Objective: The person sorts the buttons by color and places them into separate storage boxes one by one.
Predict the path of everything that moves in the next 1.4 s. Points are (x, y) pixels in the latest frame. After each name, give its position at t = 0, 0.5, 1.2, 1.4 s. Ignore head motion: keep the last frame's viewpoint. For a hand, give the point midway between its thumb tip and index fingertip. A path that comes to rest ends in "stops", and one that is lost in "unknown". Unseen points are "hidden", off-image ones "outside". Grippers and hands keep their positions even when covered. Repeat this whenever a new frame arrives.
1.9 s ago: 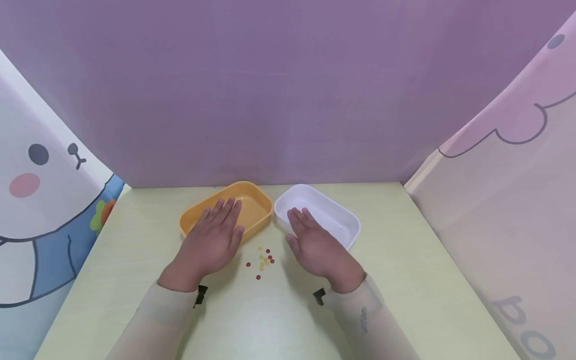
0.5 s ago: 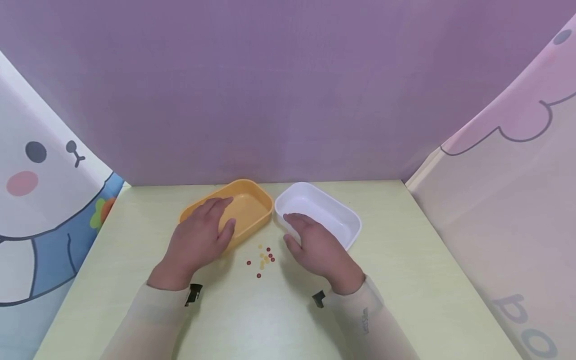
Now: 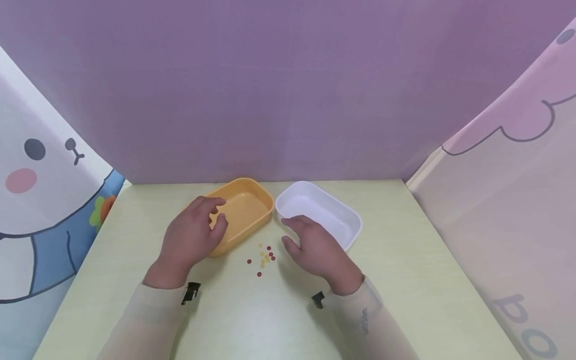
left hand: (220, 211) (208, 212) (192, 212) (188, 212)
right hand: (281, 230) (279, 241) (278, 248) (278, 249)

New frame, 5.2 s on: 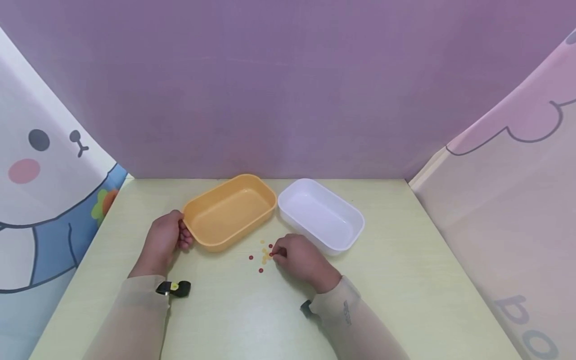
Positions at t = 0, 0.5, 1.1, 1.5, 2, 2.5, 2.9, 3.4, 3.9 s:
small red button: (274, 255) (274, 254) (275, 255) (276, 255) (275, 248) (276, 231) (276, 216) (271, 198) (264, 197)
right hand: (271, 258) (273, 257) (274, 256) (276, 253) (275, 246) (277, 228) (276, 214) (271, 196) (264, 196)

